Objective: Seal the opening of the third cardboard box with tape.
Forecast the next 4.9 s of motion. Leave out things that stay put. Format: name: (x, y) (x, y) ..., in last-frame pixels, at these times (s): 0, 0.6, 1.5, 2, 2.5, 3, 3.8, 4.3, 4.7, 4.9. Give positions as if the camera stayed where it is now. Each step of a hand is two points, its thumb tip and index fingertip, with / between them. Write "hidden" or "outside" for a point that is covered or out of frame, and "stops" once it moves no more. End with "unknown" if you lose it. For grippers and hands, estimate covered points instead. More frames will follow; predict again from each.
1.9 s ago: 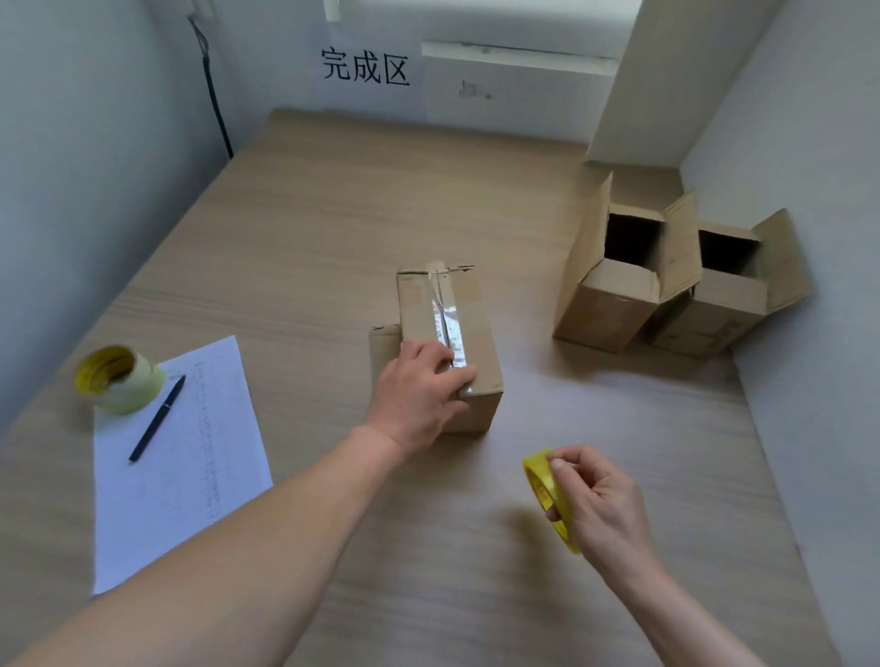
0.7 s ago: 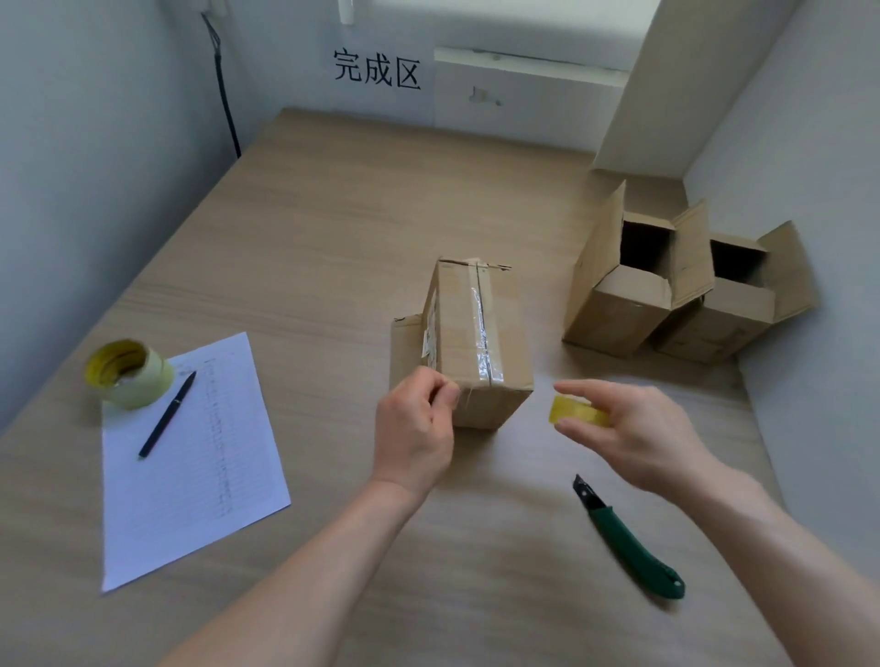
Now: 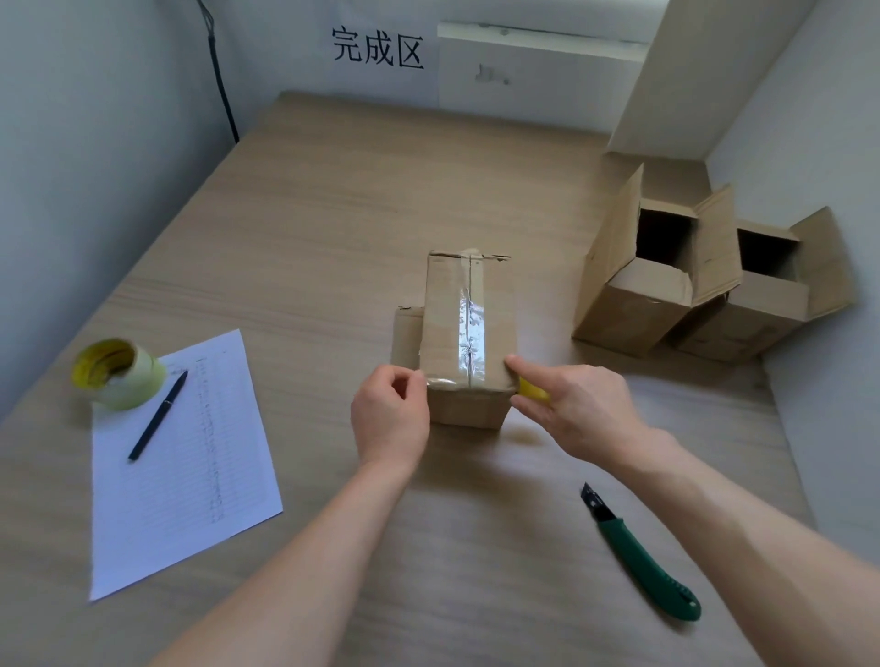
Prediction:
small brown cardboard box: (467, 338) (476, 324) (465, 366) (451, 380) (452, 379) (455, 376) (447, 381) (443, 377) stops
yellow tape roll: (539, 391) (531, 387) (503, 471) (565, 413) (551, 404) (560, 403) (558, 405) (529, 427) (512, 439) (520, 427)
green utility knife: (642, 556) (642, 556) (642, 556) (642, 556) (642, 556) (597, 532) (587, 533) (622, 575) stops
left hand: (415, 372)/(414, 377) (471, 386)/(482, 344) (470, 401)/(471, 393) (493, 428)/(522, 378) (515, 422)/(532, 402) (521, 430)/(531, 411) (520, 429)/(531, 411) (533, 426)/(529, 394) (494, 455)/(500, 409) (483, 449)/(496, 409)
right hand: (511, 394)/(507, 355) (500, 396)/(501, 355) (485, 474)/(479, 402) (541, 440)/(569, 433) (527, 432)/(538, 402) (591, 560)/(595, 521) (577, 547)/(592, 507) (520, 425)/(517, 380) (506, 438)/(486, 428) (511, 429)/(504, 422)

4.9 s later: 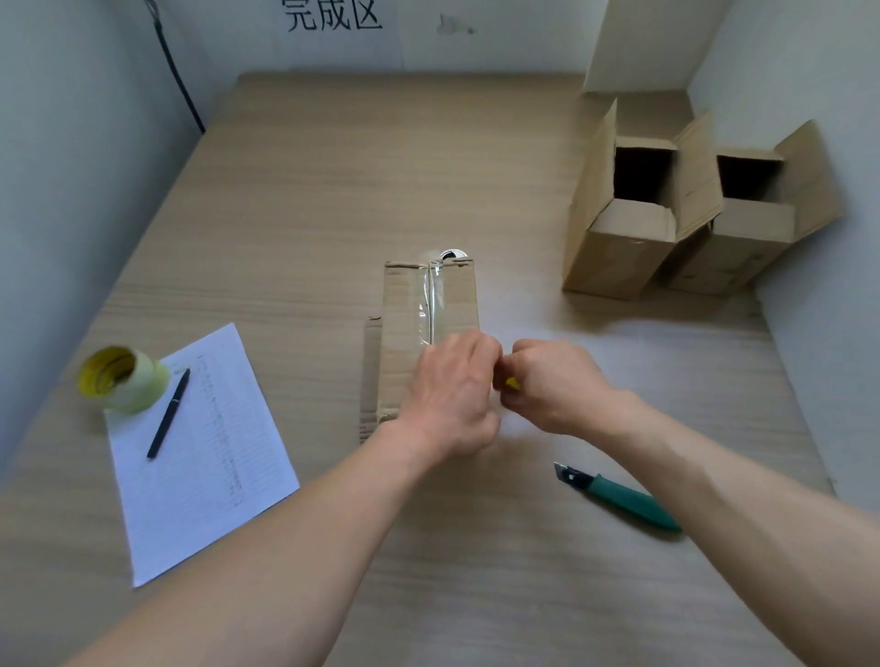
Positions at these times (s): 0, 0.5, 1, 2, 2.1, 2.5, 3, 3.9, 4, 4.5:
small brown cardboard box: (426, 341) (412, 337) (379, 343) (410, 318) (410, 318) (410, 318) (410, 318) (421, 304) (421, 303) (421, 341)
yellow tape roll: (514, 381) (566, 366) (595, 366) (509, 438) (501, 447) (466, 470) (510, 337) (500, 332) (499, 333) (515, 364)
left hand: (480, 405)/(489, 366) (483, 407)/(444, 326) (452, 348)/(427, 315) (496, 450)/(494, 416) (475, 445)/(482, 434) (385, 395)/(390, 416) (363, 374)/(363, 367) (421, 367)/(425, 319) (408, 371)/(427, 314) (439, 410)/(420, 354)
right hand: (506, 383)/(499, 378) (560, 375)/(557, 377) (592, 365)/(586, 364) (487, 436)/(486, 433) (468, 451)/(467, 447) (480, 453)/(449, 392) (462, 362)/(449, 315) (468, 365)/(458, 329) (466, 366)/(459, 329) (481, 405)/(470, 367)

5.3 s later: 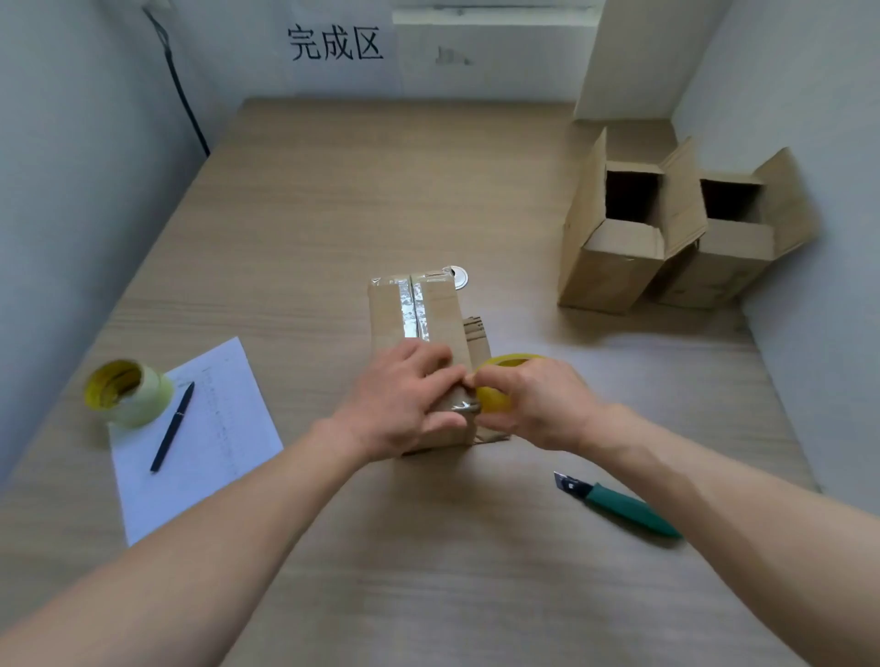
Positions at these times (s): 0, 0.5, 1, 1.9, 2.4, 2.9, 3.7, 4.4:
yellow tape roll: (509, 381) (534, 350) (532, 361) (533, 359) (528, 362) (501, 381) (572, 499) (553, 545)
green utility knife: (622, 506) (622, 506) (622, 506) (530, 455) (609, 516) stops
left hand: (464, 409)/(455, 363) (482, 418)/(505, 347) (499, 392)/(506, 365) (510, 395)/(505, 371) (506, 393)/(506, 366) (484, 413)/(483, 375) (472, 377)/(477, 362) (482, 371)/(483, 352)
right hand: (471, 418)/(465, 378) (521, 387)/(530, 378) (560, 422)/(570, 379) (529, 470)/(525, 444) (504, 394)/(494, 352) (506, 386)/(480, 374) (540, 549)/(560, 544) (492, 560)/(508, 510)

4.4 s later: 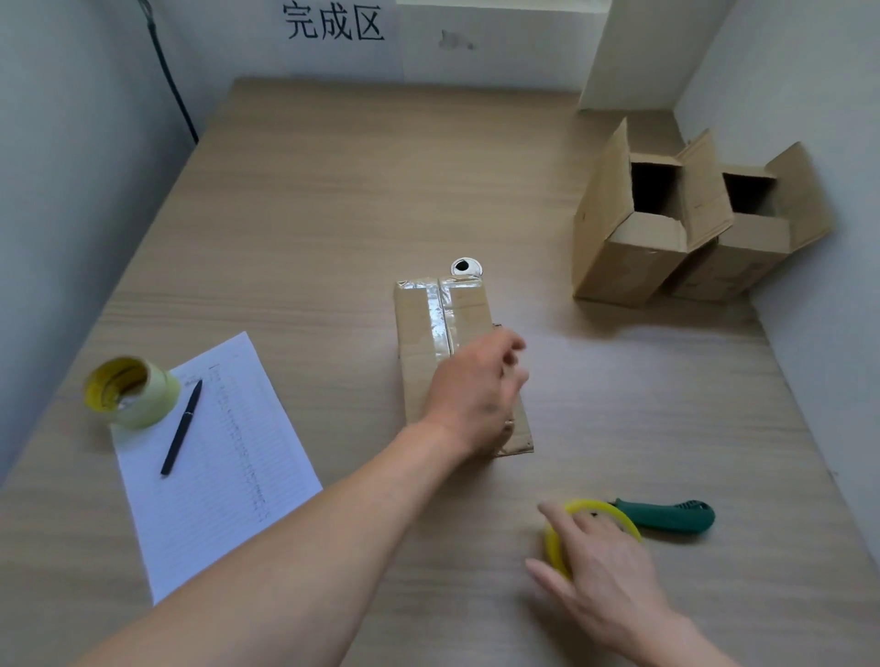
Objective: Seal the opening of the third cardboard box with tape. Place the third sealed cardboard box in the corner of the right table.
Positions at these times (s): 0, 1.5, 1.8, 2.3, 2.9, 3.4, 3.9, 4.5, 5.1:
small brown cardboard box: (451, 360) (451, 362) (447, 364) (476, 384) (471, 398) (491, 330) (545, 221) (552, 209) (552, 209)
left hand: (521, 366)/(521, 347) (431, 399)/(437, 369) (419, 356)/(401, 342) (391, 348)/(438, 367) (379, 415)/(396, 430) (447, 313)/(446, 302) (525, 189)/(540, 187) (468, 228)/(457, 219) outside
right hand: (529, 556)/(539, 504) (474, 406)/(457, 362) (485, 357)/(472, 341) (523, 354)/(485, 356) (505, 446)/(494, 443) (535, 310)/(536, 307) (603, 210)/(591, 193) (538, 231)/(526, 208) outside

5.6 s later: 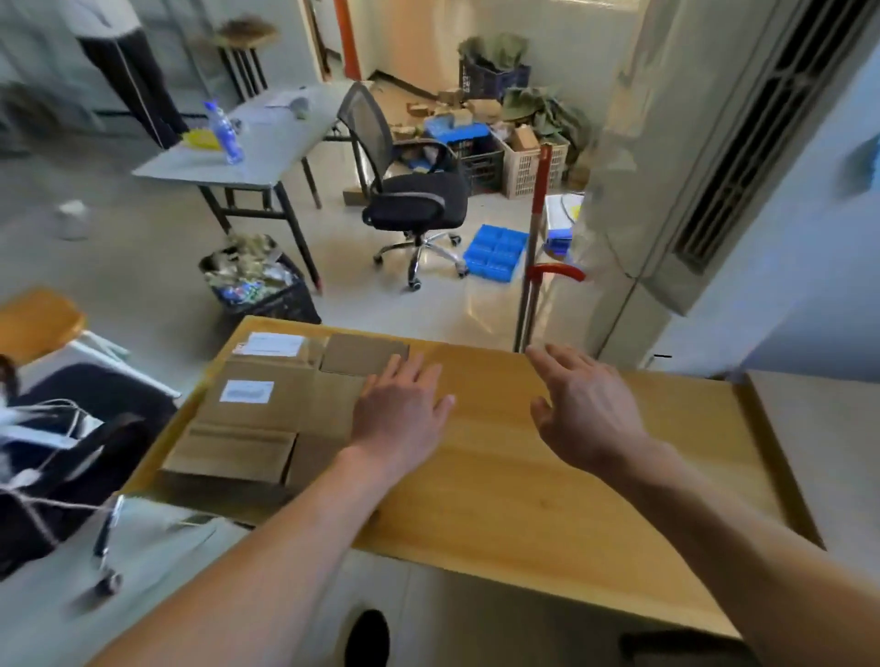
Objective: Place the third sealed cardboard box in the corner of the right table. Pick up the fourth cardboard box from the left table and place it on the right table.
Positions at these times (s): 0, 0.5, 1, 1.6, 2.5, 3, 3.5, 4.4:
cardboard box with printed flaps: (289, 410) (289, 410) (327, 416) (406, 342) (587, 422) outside outside outside
left hand: (450, 393)/(438, 363) (283, 406)/(275, 374) (247, 483)/(244, 406) (322, 334)/(315, 325) (568, 376)/(550, 328) outside outside outside
right hand: (535, 397)/(529, 345) (337, 401)/(355, 356) (345, 431)/(378, 390) (428, 366)/(462, 330) (672, 448)/(678, 437) outside outside outside

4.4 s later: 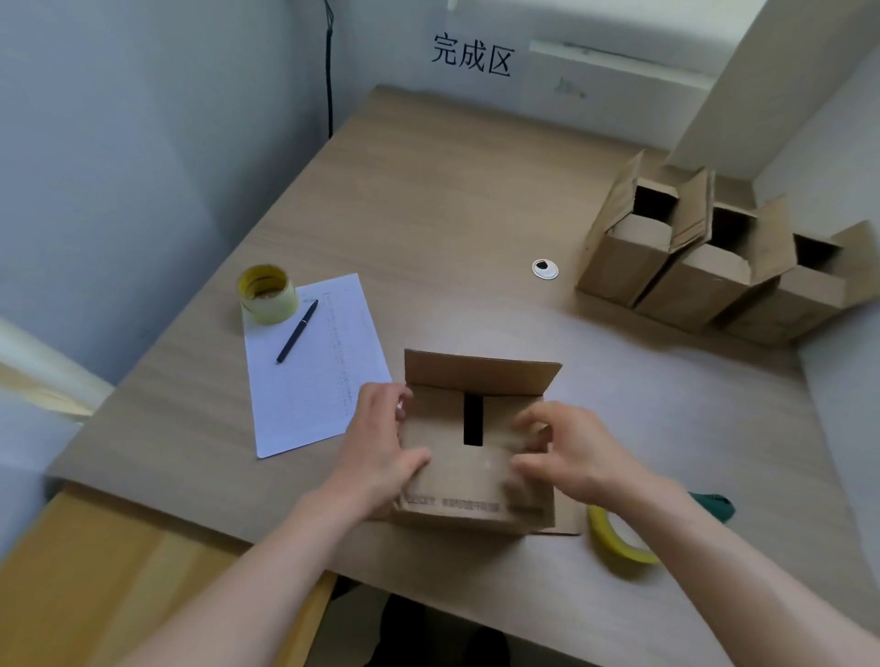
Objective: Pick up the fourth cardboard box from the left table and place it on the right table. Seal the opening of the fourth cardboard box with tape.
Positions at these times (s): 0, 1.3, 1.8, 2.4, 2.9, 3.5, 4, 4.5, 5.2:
yellow tape roll: (627, 528) (652, 525) (597, 459) (554, 445) (548, 441) (515, 421) (510, 424) (511, 424) (624, 472)
cardboard box with printed flaps: (476, 447) (513, 460) (521, 463) (506, 468) (506, 468) (506, 468) (506, 468) (515, 462) (528, 459)
left hand: (433, 453)/(418, 395) (487, 452)/(476, 410) (500, 453)/(486, 409) (516, 403)/(538, 399) (501, 398)/(506, 407) (411, 408)/(424, 417) (425, 419)/(436, 427) (460, 405)/(463, 380) (458, 409)/(462, 378)
right hand: (507, 464)/(512, 424) (646, 565)/(623, 540) (623, 459)/(596, 449) (577, 439)/(553, 437) (554, 439)/(549, 437) (527, 436)/(531, 417) (528, 440)/(526, 404) (522, 444)/(525, 408) (610, 441)/(632, 456)

